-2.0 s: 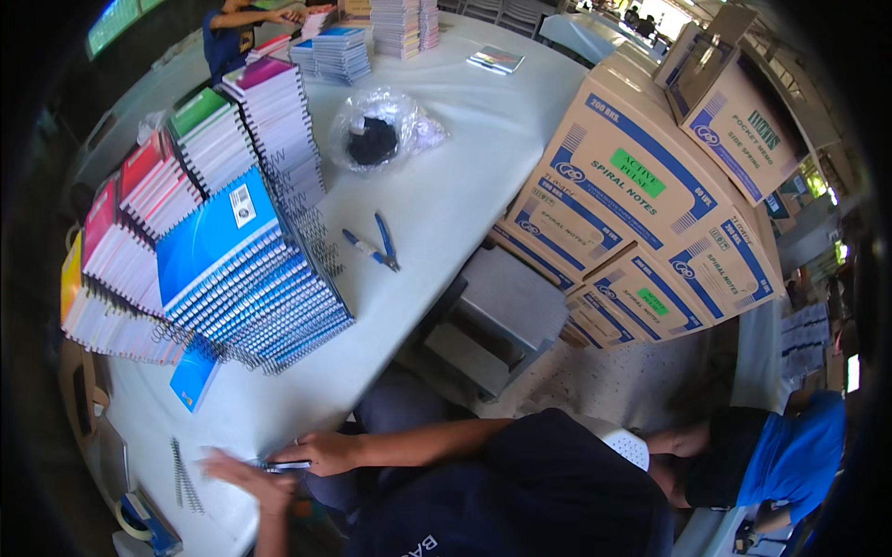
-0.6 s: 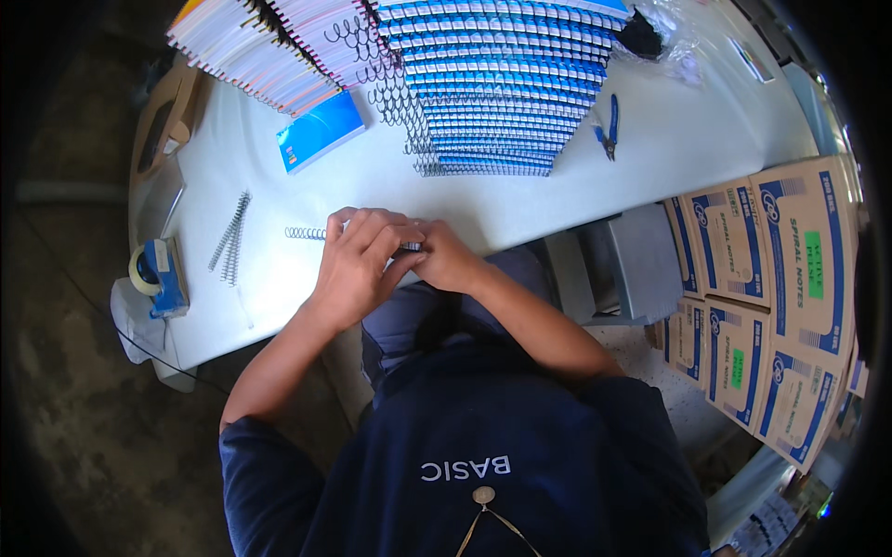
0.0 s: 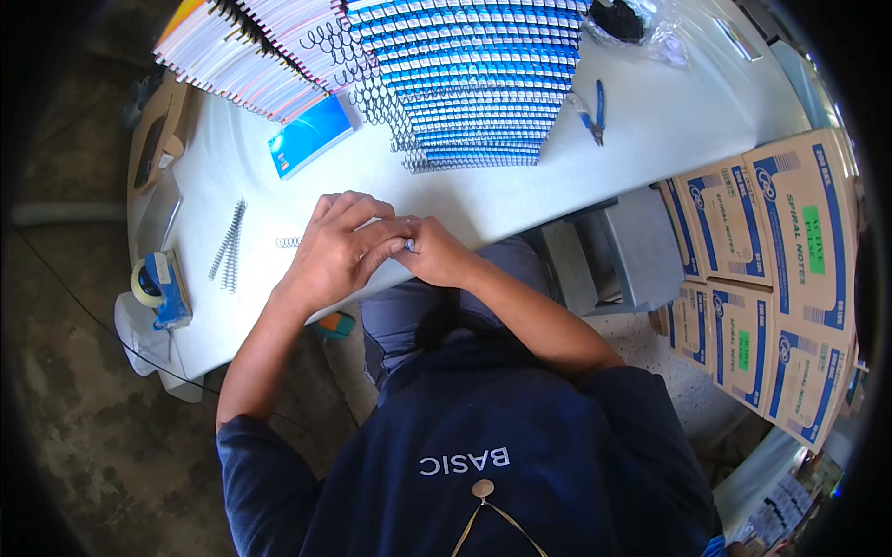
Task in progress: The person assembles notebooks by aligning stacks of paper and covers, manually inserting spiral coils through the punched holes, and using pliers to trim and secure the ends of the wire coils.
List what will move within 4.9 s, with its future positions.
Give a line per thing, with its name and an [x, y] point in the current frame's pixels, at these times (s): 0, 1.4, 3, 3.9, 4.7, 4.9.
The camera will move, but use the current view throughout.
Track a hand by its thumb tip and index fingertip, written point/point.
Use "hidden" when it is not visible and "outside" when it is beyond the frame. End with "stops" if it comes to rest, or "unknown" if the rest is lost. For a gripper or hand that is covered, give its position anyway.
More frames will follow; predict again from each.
blue notebook: [404, 245] outside outside outside stops
blue notebook: [309, 135] [309, 135] [309, 135] [291, 163] [389, 232] [395, 227]
black spiral coil: [328, 244] [452, 4] [472, 4] stops
left hand: [399, 252]/[402, 232] outside/[348, 20] [322, 2]/[357, 37] [293, 180]/[294, 169] [357, 253]/[352, 225] [255, 225]/[243, 216]
right hand: [386, 254]/[372, 237] outside [538, 18]/outside [419, 225]/[402, 218] [404, 237]/[385, 217] [410, 232]/[392, 216]

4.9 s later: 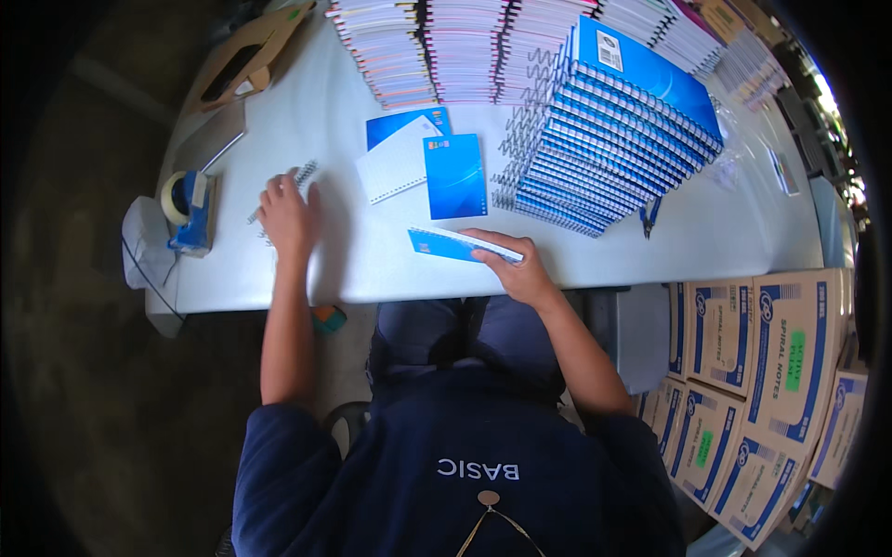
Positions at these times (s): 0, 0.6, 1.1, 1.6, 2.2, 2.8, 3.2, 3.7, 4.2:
blue notebook: [463, 246] [466, 238] [464, 238] [462, 246] [438, 254] [411, 273] [402, 279] [408, 273] [429, 268]
black spiral coil: [279, 212] [319, 208] [370, 252] [356, 249] [403, 241] [364, 239] [365, 259] [399, 256] [398, 248]
left hand: [318, 191]/[309, 178] [328, 196]/[327, 194] [394, 229]/[390, 249] [399, 208]/[390, 238] [381, 257]/[389, 226] [402, 307]/[363, 245] [388, 287]/[354, 250] [430, 336]/[405, 266] [437, 284]/[438, 253]
right hand: [473, 256]/[462, 236] [477, 247]/[466, 226] [475, 249]/[464, 227] [473, 256]/[460, 236] [453, 265]/[440, 243] [433, 295]/[408, 266] [434, 296]/[408, 265] [413, 298]/[396, 262] [422, 276]/[413, 256]

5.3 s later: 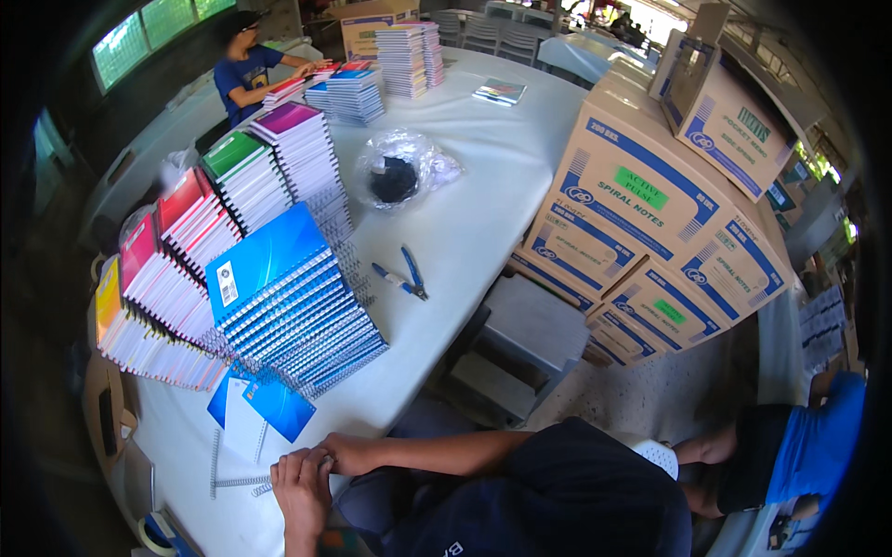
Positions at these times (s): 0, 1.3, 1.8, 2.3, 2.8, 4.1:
blue notebook: [323, 461] [313, 446] [307, 398] [274, 244] stops
blue notebook (cover and white pages): [279, 405] [279, 405] [279, 405] [279, 405] [279, 405] [283, 451]
black spiral coil: [283, 483] [274, 470] [282, 369] [257, 221] [248, 226] [248, 226]
left hand: [328, 466]/[321, 455] [311, 451]/[307, 443] [260, 452]/[160, 425] [275, 277]/[248, 252] [174, 347]/[180, 357] [292, 452]/[280, 444]
right hand: [320, 472]/[316, 466] [319, 460]/[308, 450] [351, 405]/[339, 341] [320, 245]/[336, 191] [371, 248]/[371, 229] [324, 441]/[311, 430]

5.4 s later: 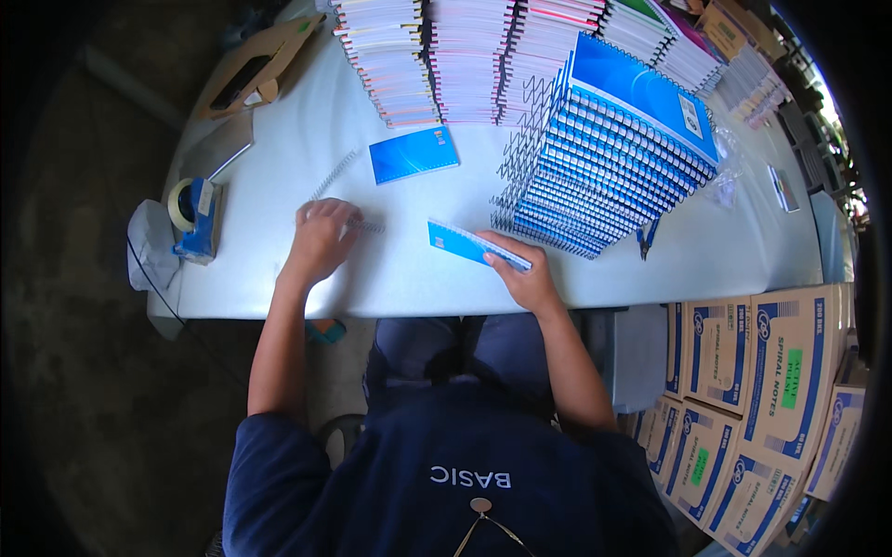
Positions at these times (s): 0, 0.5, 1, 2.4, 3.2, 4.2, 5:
blue notebook (cover and white pages): [477, 246] [482, 246] [482, 247] [491, 238] [495, 237] [486, 257] [447, 289]
black spiral coil: [348, 223] [391, 237] [393, 233] [313, 228] [356, 204] [400, 239] [371, 262]
black spiral coil: [332, 177] [332, 241] [330, 244] [355, 188] [426, 213] [428, 205] [428, 205]
left hand: [346, 227]/[357, 211] [411, 222]/[408, 234] [419, 214]/[409, 227] [323, 229]/[328, 215] [376, 196]/[370, 200] [423, 221]/[413, 248] [419, 347]/[405, 286]
right hand: [486, 256]/[479, 235] [492, 255]/[488, 237] [492, 259]/[485, 239] [499, 249]/[497, 231] [501, 247]/[499, 227] [496, 268]/[489, 247] [466, 294]/[450, 272]

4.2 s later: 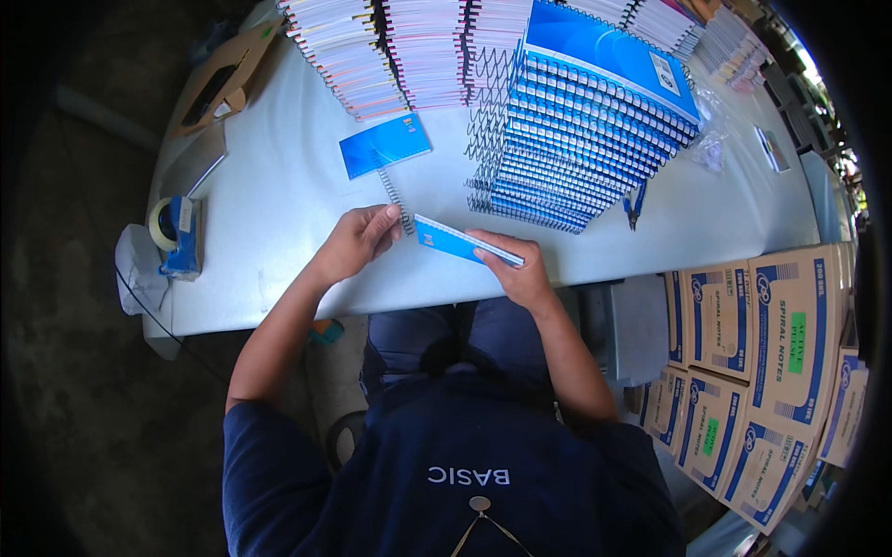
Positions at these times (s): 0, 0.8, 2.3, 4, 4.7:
blue notebook (cover and white pages): [466, 242] [429, 279] [427, 265] [427, 298] [442, 266]
black spiral coil: [374, 234] [346, 260] [324, 236] [355, 259] [371, 249]
left hand: [398, 212]/[392, 241] [409, 340]/[386, 280] [377, 260]/[378, 209] [452, 354]/[437, 285] [444, 272]/[448, 254]
right hand: [478, 252]/[469, 232] [450, 282]/[430, 262] [446, 273]/[431, 252] [422, 292]/[413, 262] [429, 269]/[427, 256]

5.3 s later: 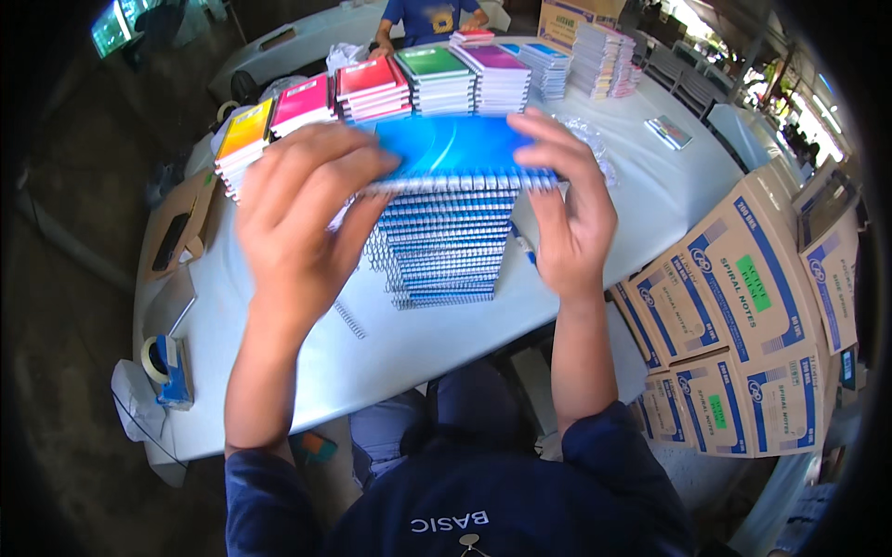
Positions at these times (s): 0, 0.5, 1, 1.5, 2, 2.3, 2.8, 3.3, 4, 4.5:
blue notebook (cover and white pages): [453, 150] [440, 159] [436, 159] [443, 153] stops
blue notebook: [313, 280] [313, 280] [313, 280] [326, 269] [310, 326] [339, 375] [363, 388] [389, 344] stops
black spiral coil: [449, 182] [433, 191] [432, 190] [439, 181] stops
black spiral coil: [348, 319] [348, 319] [348, 319] [348, 319] [348, 319] [348, 319] [348, 319] [348, 319] [315, 279] [310, 364]
left hand: [386, 204]/[383, 174] [359, 159]/[363, 173] [343, 159]/[343, 167] [308, 282]/[306, 260] [316, 347]/[294, 330] [356, 409]/[320, 393] [351, 380]/[318, 351] [357, 360]/[351, 341] [326, 288]/[325, 278] [332, 354]/[331, 357]
right hand: [527, 186]/[513, 161] [505, 175]/[516, 139] [515, 179]/[515, 160] [388, 374]/[373, 359] [336, 352]/[351, 305] [379, 401]/[382, 381] [381, 399]/[373, 409] [397, 348]/[388, 337] stops

